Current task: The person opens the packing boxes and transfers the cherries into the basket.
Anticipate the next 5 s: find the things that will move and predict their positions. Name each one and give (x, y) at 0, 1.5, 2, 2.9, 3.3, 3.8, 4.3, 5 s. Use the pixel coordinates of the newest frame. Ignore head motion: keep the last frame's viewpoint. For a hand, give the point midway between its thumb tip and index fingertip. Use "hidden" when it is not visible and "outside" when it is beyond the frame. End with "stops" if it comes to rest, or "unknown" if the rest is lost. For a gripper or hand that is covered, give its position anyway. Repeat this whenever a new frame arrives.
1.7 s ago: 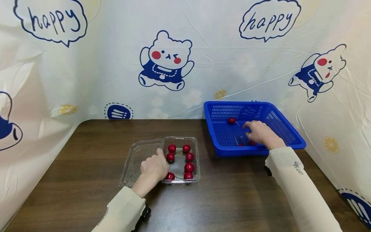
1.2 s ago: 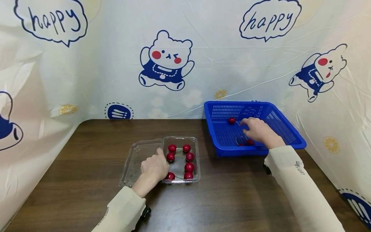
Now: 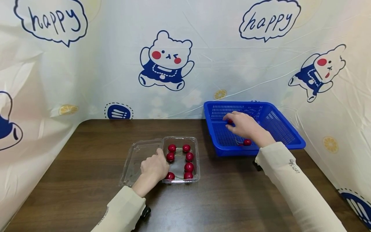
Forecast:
red cherry: (190, 157) (190, 157) (190, 157) hidden hidden hidden (182, 162) hidden
right hand: (219, 124) (185, 144) (180, 155) (179, 162) (177, 161) stops

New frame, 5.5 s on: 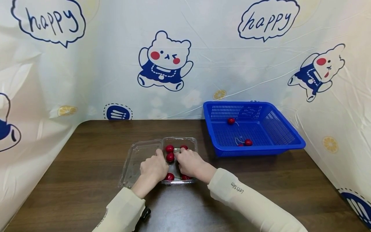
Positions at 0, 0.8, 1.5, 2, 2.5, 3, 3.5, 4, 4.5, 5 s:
red cherry: hidden hidden (183, 155) (184, 152) (188, 146) (192, 140) (198, 134) (204, 129) (213, 124) (223, 121)
right hand: (173, 161) (175, 159) (175, 156) (177, 153) (180, 149) (183, 143) (189, 137) (195, 132) (204, 127) (214, 123)

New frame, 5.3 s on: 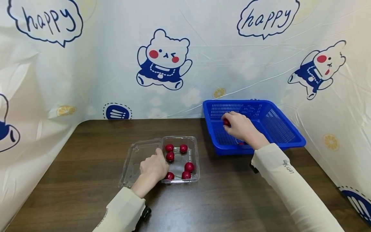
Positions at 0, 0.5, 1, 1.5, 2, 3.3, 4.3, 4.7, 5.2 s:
red cherry: (227, 121) (234, 124) (239, 126) (241, 129) (241, 130) (242, 134) stops
right hand: (218, 124) (226, 125) (232, 126) (234, 130) (233, 132) (237, 130) (230, 124) (226, 123) (213, 122)

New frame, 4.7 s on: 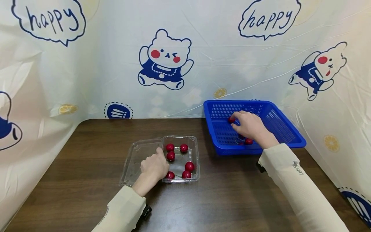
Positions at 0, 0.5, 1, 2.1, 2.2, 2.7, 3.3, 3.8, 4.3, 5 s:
red cherry: (190, 166) (190, 166) (190, 166) (190, 166) (190, 166) (190, 166) (190, 166) (185, 168) (182, 168) (182, 168)
right hand: (227, 123) (214, 122) (203, 127) (185, 148) (184, 149) (181, 159) (181, 167) (180, 168) (178, 167) (176, 167)

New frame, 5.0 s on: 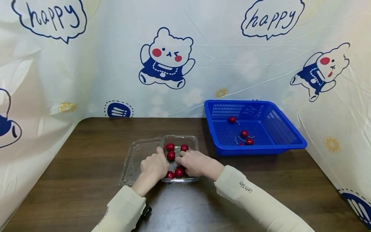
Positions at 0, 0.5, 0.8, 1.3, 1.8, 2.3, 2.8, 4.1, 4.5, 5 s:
red cherry: (183, 168) (183, 167) (184, 165) (185, 161) (189, 152) (191, 147) (196, 140) (223, 124) (232, 123) (243, 125)
right hand: (177, 167) (177, 168) (177, 167) (178, 164) (180, 155) (182, 150) (186, 144) (212, 128) (221, 126) (233, 127)

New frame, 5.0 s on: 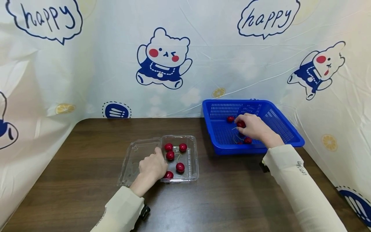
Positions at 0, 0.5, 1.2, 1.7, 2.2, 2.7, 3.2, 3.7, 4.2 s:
red cherry: (241, 124) (245, 127) (244, 130) (243, 133) stops
right hand: (231, 127) (236, 129) (235, 133) (235, 134) (236, 134) (235, 132) (231, 131) (227, 128) (220, 126)

